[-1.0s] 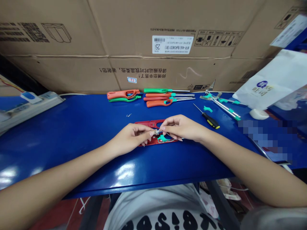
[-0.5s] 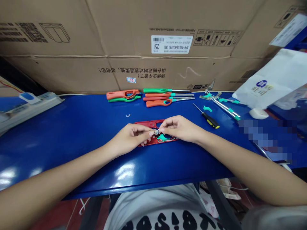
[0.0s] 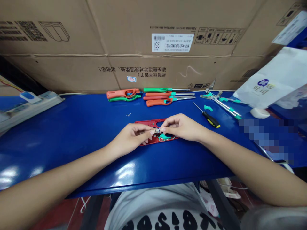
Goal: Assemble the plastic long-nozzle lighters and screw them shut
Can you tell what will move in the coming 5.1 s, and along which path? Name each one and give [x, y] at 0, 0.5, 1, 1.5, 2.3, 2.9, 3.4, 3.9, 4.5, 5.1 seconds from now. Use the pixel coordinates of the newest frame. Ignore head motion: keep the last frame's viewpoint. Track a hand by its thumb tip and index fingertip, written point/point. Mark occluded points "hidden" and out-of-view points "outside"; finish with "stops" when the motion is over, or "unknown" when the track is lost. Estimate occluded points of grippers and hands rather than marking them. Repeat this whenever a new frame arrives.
left hand: [157, 133]/[158, 133] [156, 137]/[156, 136] [155, 137]/[157, 135] [155, 135]/[155, 134] [152, 140]/[154, 137] [151, 138]/[152, 138] [148, 139]/[150, 140] [151, 142]/[158, 140] stops
right hand: [158, 131]/[160, 132] [178, 130]/[174, 130] [178, 134]/[179, 137] [178, 138]/[179, 139] [177, 139]/[179, 139] [170, 139]/[167, 138] [169, 140]/[166, 140] [171, 137]/[169, 141] [177, 136]/[173, 141] [176, 136]/[176, 137]

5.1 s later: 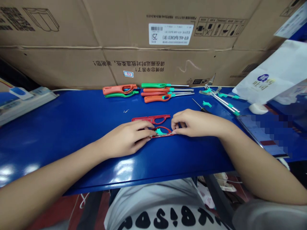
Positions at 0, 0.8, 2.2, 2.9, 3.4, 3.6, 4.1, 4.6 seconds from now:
red lighter cover half: [151, 119] [154, 120] [151, 131] stops
left hand: [150, 138]/[157, 136] [142, 123]/[149, 122] [143, 138]/[145, 133] stops
right hand: [174, 132]/[175, 133] [169, 121]/[166, 121] [161, 137]/[159, 128] [161, 136]/[160, 128] stops

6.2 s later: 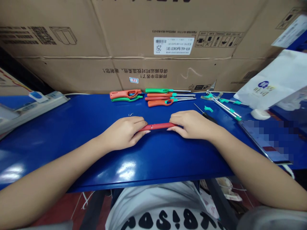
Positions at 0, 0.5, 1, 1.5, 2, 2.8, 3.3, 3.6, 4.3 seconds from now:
red lighter cover half: [157, 125] [155, 125] [156, 123] [157, 120] [157, 124] [155, 129] [154, 129] [152, 128] [150, 127]
left hand: [148, 131]/[145, 132] [152, 133]/[152, 129] [150, 131]/[152, 125] [149, 127]/[148, 127] [152, 120]/[154, 128] [152, 138]/[154, 131] [147, 134]/[155, 128] [149, 132]/[154, 126] [145, 128]/[152, 121]
right hand: [168, 129]/[174, 129] [167, 128]/[166, 128] [168, 126]/[168, 126] [169, 124]/[169, 123] [165, 130]/[160, 123] [170, 132]/[169, 132] [165, 134]/[166, 132] [170, 136]/[170, 129] [171, 129]/[171, 130]

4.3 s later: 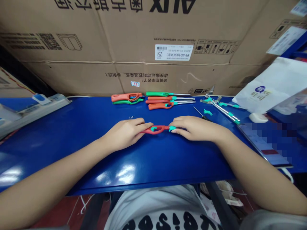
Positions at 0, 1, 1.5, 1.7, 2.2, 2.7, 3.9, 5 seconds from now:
red long-nozzle lighter body: [155, 130] [154, 132] [154, 134] [153, 135] [153, 134] [153, 133] [162, 129] [167, 138]
red lighter cover half: [151, 130] [151, 132] [150, 134] [150, 134] [150, 134] [150, 133] [159, 128] [164, 137]
black and yellow screwdriver: [204, 118] [204, 118] [204, 118] [204, 118] [204, 118] [204, 118] [207, 120] [156, 122]
left hand: [145, 130]/[152, 124] [148, 136]/[155, 131] [147, 137]/[153, 132] [146, 138]/[154, 133] [146, 138]/[153, 134] [145, 135]/[152, 128] [148, 132]/[148, 125] [154, 144]/[159, 134]
right hand: [172, 131]/[171, 133] [167, 130]/[168, 131] [168, 132]/[168, 134] [166, 133]/[167, 135] [165, 132]/[165, 133] [166, 131]/[166, 132] [198, 118]/[201, 116] [160, 126]/[157, 121]

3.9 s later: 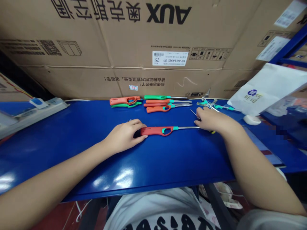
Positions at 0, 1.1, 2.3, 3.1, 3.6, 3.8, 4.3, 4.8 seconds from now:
red long-nozzle lighter body: [160, 132] [164, 141] [169, 140] stops
red lighter cover half: [156, 130] [161, 140] [165, 139] stops
black and yellow screwdriver: [203, 122] [154, 125] [168, 108] [171, 111] [172, 113] [171, 113] [170, 116] [175, 115]
tiny silver screw: hidden [130, 120] [144, 112] [148, 119] [148, 124] [149, 125] [150, 129] [153, 130]
left hand: [146, 135]/[147, 128] [152, 147]/[157, 137] [150, 132]/[151, 132] [147, 128]/[148, 124] [149, 126]/[151, 126] [150, 131]/[153, 130] [153, 129]/[152, 130] [154, 136]/[152, 137]
right hand: [195, 121]/[198, 118] [158, 128]/[155, 124] [175, 103]/[176, 105] [178, 103]/[181, 107] [180, 102]/[180, 107] [180, 102]/[179, 106] [179, 105]/[178, 108] [184, 99]/[184, 104]

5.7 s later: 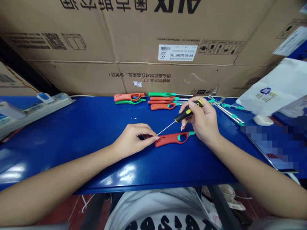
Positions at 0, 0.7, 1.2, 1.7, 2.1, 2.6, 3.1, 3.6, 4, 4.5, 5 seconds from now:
red long-nozzle lighter body: [173, 139] [172, 138] [172, 139] [171, 140] [170, 141] [171, 141] [168, 143] [173, 140] [174, 140] [165, 146] [165, 145]
red lighter cover half: [170, 138] [169, 138] [169, 139] [168, 140] [168, 141] [168, 141] [166, 143] [170, 141] [171, 140] [163, 145] [163, 145]
black and yellow screwdriver: [179, 118] [175, 120] [177, 125] [174, 129] [172, 129] [171, 125] [173, 133] [166, 126] [166, 123] [172, 130] [172, 139]
tiny silver screw: [156, 136] [154, 138] [160, 141] [160, 143] [160, 143] [160, 142] [159, 144] [160, 143] [162, 144] hidden hidden
left hand: [160, 138]/[159, 140] [161, 142]/[161, 135] [161, 150]/[166, 138] [162, 151]/[166, 140] [163, 151]/[166, 141] [163, 152]/[166, 140] [164, 152]/[167, 142] [164, 153]/[168, 140] [164, 153]/[168, 140] [163, 151]/[167, 144] [164, 151]/[166, 144]
right hand: [188, 101]/[188, 106] [179, 116]/[183, 100] [175, 128]/[183, 106] [173, 136]/[178, 112] [170, 136]/[173, 112] [168, 132]/[169, 107] [168, 138]/[165, 117] [170, 121]/[157, 107] [168, 119]/[158, 107] [164, 135]/[158, 120] [171, 141]/[159, 128]

